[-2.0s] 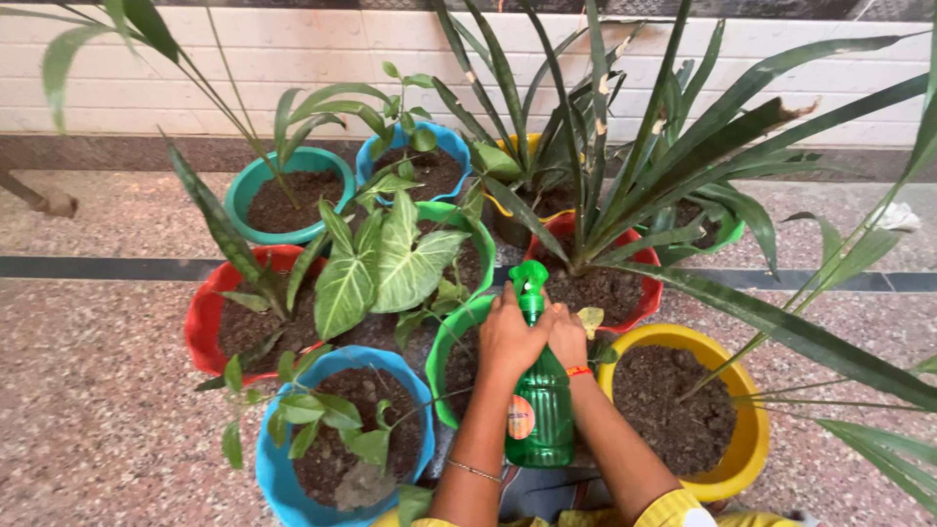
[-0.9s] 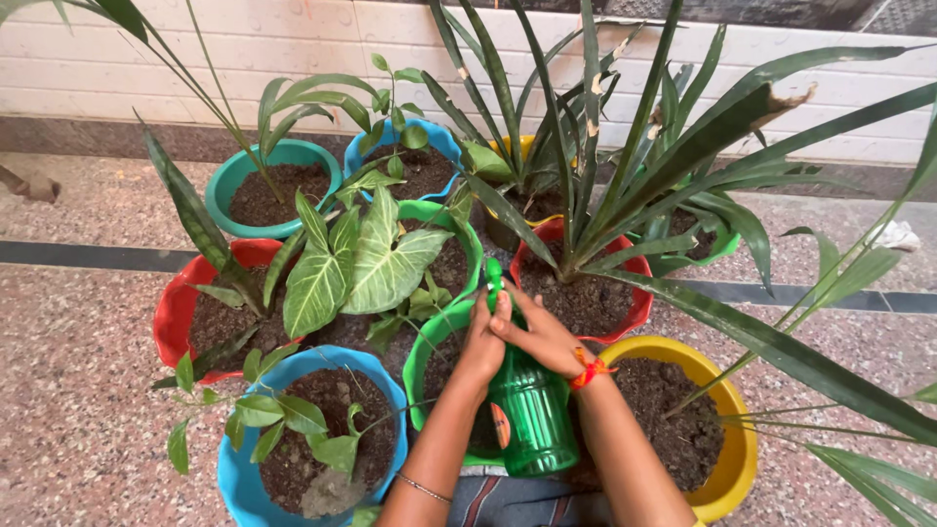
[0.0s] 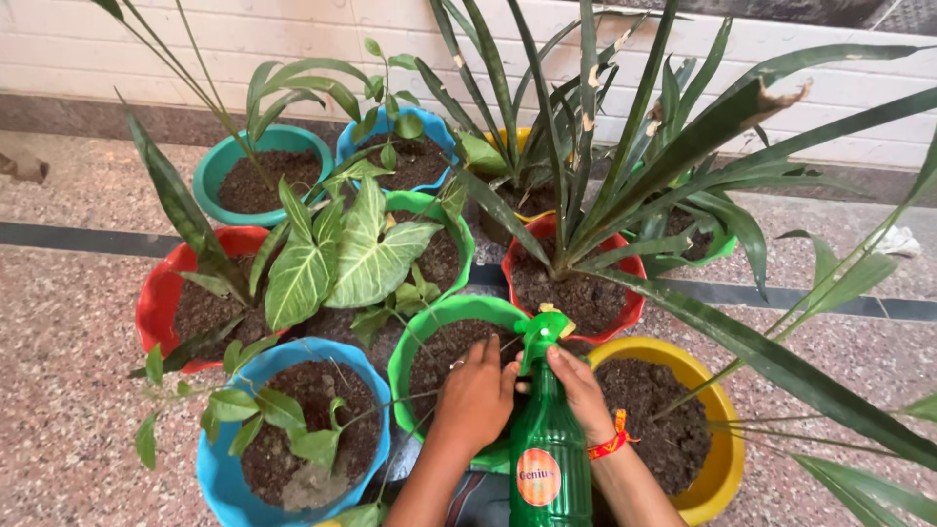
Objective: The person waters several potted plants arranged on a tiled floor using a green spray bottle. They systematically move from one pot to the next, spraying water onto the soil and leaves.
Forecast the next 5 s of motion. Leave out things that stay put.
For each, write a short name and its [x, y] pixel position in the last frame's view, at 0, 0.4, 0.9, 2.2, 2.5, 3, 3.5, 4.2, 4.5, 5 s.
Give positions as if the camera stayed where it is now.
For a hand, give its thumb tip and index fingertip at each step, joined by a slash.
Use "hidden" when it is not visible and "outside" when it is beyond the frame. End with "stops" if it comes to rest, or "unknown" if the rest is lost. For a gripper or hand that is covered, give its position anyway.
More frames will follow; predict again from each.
green spray bottle: [549, 439] [546, 439] [556, 444] [549, 444] [552, 445] [552, 448] [554, 453] [566, 458] [555, 457] [554, 425]
left hand: [511, 368]/[490, 339] [506, 381]/[492, 343] [491, 378]/[487, 345] [490, 382]/[484, 332] [501, 391]/[486, 335] [500, 393]/[485, 338] [514, 392]/[495, 342] [461, 382]/[465, 367] [481, 376]/[479, 362] [586, 402]/[528, 330]
right hand: [553, 350]/[527, 345] [540, 352]/[518, 351] [546, 359]/[518, 359] [539, 352]/[516, 346] [540, 358]/[515, 347] [537, 356]/[515, 352] [537, 362]/[514, 355] [539, 369]/[498, 365] [526, 370]/[499, 367] [590, 348]/[562, 330]

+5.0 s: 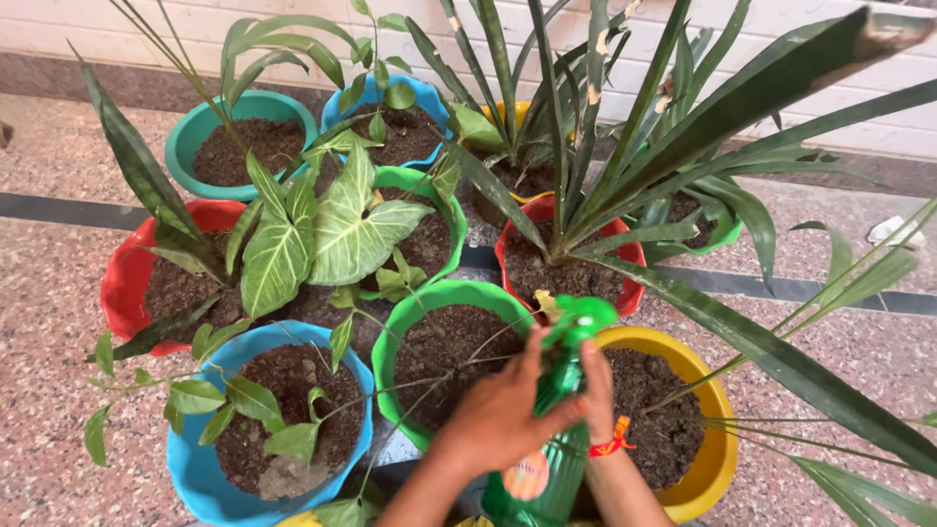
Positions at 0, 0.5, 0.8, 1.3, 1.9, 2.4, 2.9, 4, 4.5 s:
green spray bottle: [550, 425] [623, 397] [615, 392] [608, 398] [596, 394] [601, 396] [600, 398] [568, 432] [522, 391]
left hand: [587, 403]/[527, 324] [627, 514]/[590, 353] [608, 485]/[579, 349] [599, 490]/[575, 347] [577, 488]/[566, 345] [582, 493]/[571, 347] [590, 491]/[568, 349] [579, 398]/[536, 321] [522, 332]/[500, 295]
right hand: [591, 343]/[562, 323] [651, 307]/[611, 297] [645, 310]/[606, 297] [638, 311]/[601, 298] [636, 317]/[605, 302] [633, 312]/[604, 299] [632, 311]/[602, 306] [588, 366]/[567, 329] [564, 341]/[563, 317]

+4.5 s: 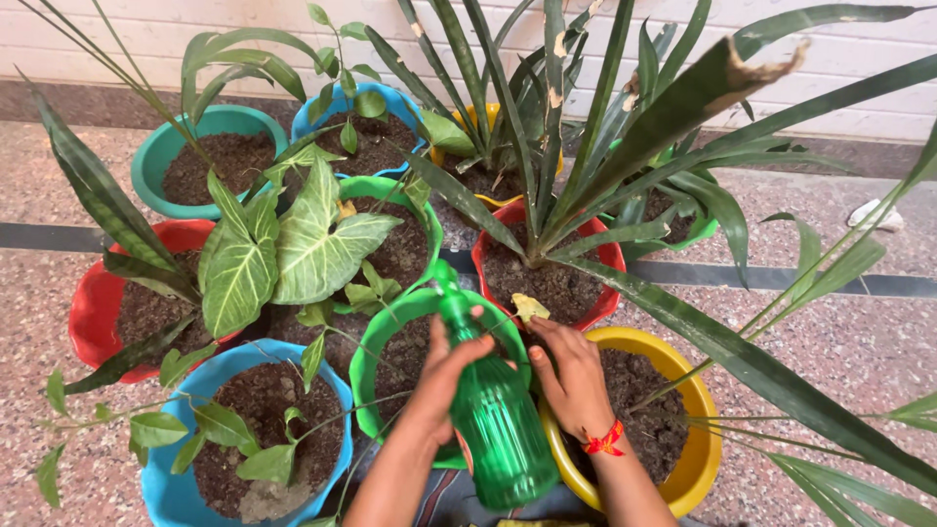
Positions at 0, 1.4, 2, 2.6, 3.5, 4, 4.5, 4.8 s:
green spray bottle: [492, 403] [533, 430] [589, 405] [610, 408] [571, 410] [542, 478] [523, 459] [521, 456]
left hand: [488, 343]/[468, 306] [527, 354]/[505, 326] [546, 376]/[538, 352] [539, 398]/[528, 346] [512, 413]/[536, 358] [600, 503]/[565, 374] [570, 444]/[571, 388] [566, 446]/[570, 388]
right hand: [533, 349]/[533, 324] [528, 411]/[519, 333] [600, 324]/[566, 309] [612, 319]/[574, 313] [594, 325]/[570, 320] [571, 394]/[574, 386] [568, 389]/[564, 403] [568, 392]/[563, 397]

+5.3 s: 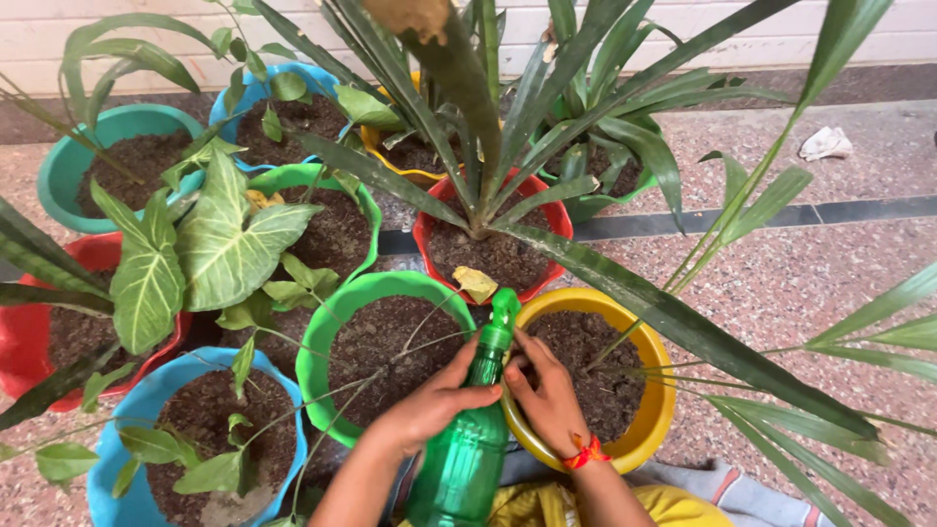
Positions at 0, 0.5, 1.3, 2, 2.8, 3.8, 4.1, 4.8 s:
green spray bottle: [468, 432] [547, 434] [543, 445] [520, 442] [515, 449] [565, 387] [548, 389] [472, 426]
left hand: [493, 395]/[488, 333] [500, 390]/[487, 351] [497, 409]/[482, 383] [478, 452]/[473, 398] [476, 447]/[468, 398] [497, 474]/[467, 391] [497, 403]/[478, 351] [485, 391]/[480, 328]
right hand: [504, 369]/[512, 329] [532, 355]/[505, 342] [510, 349]/[473, 365] [487, 359]/[456, 376] [478, 368]/[447, 376] [580, 305]/[534, 308] [565, 302]/[526, 305] [485, 362]/[479, 323]

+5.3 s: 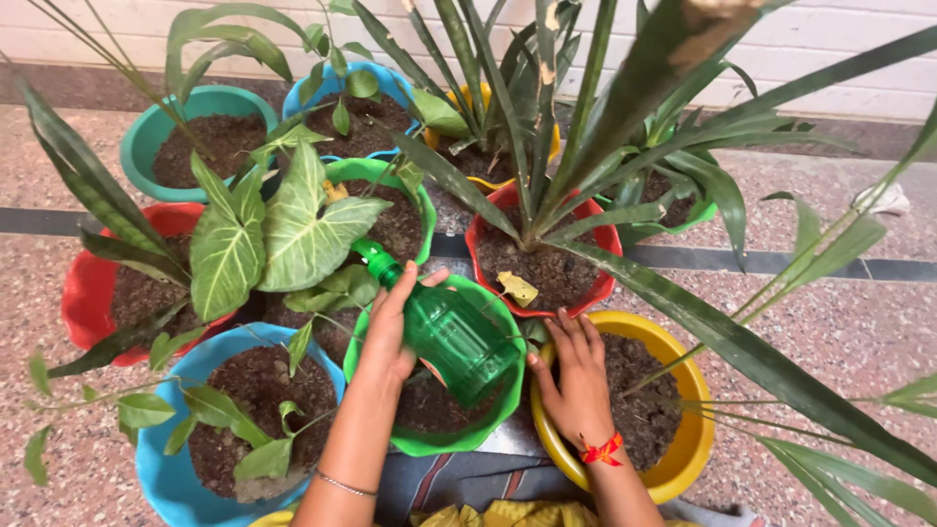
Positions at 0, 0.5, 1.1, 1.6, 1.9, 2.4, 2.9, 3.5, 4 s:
green spray bottle: [451, 331] [448, 333] [450, 334] [461, 348] [473, 385] [544, 442] [582, 415] [587, 414] [601, 436]
left hand: [411, 263]/[420, 268] [416, 270]/[408, 274] [419, 273]/[413, 277] [437, 283]/[425, 283] [487, 322]/[475, 298] [539, 363]/[518, 331] [578, 414]/[563, 348] [578, 407]/[553, 345] [530, 455]/[509, 374]
right hand: [531, 357]/[550, 320] [524, 366]/[542, 323] [523, 371]/[534, 327] [527, 386]/[534, 327] [515, 374]/[512, 330] [539, 408]/[538, 340] [604, 341]/[573, 336] [614, 335]/[582, 322] [605, 342]/[561, 328]

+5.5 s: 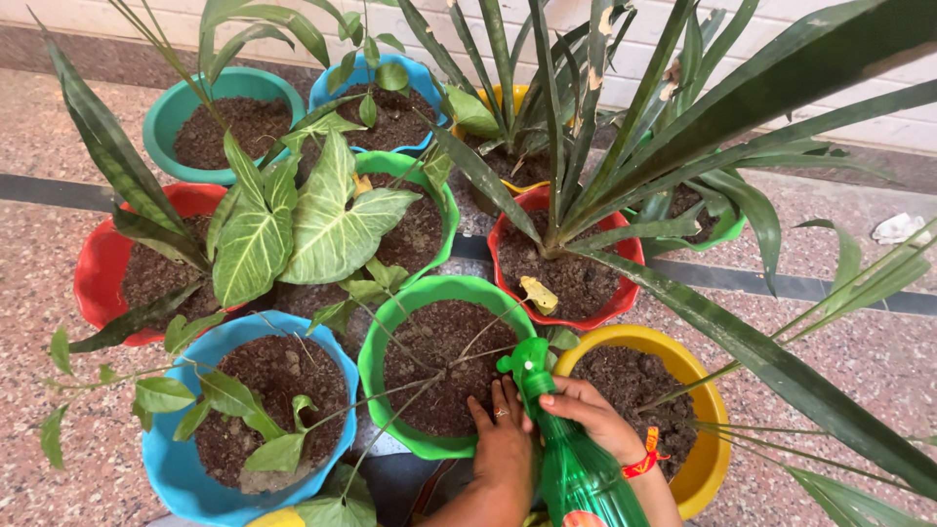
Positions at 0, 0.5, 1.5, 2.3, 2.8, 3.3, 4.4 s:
green spray bottle: [577, 465] [577, 461] [579, 454] [584, 454] [579, 454] [567, 452] [555, 423]
left hand: [526, 448]/[521, 396] [525, 438]/[519, 387] [527, 441]/[526, 391] [530, 448]/[526, 391] [527, 413]/[530, 370] [527, 419]/[552, 386] [557, 447]/[573, 387]
right hand: [544, 399]/[525, 401] [549, 391]/[526, 388] [555, 382]/[529, 380] [564, 379]/[533, 378] [615, 373]/[593, 351] [636, 381]/[619, 385] [639, 367]/[608, 370]

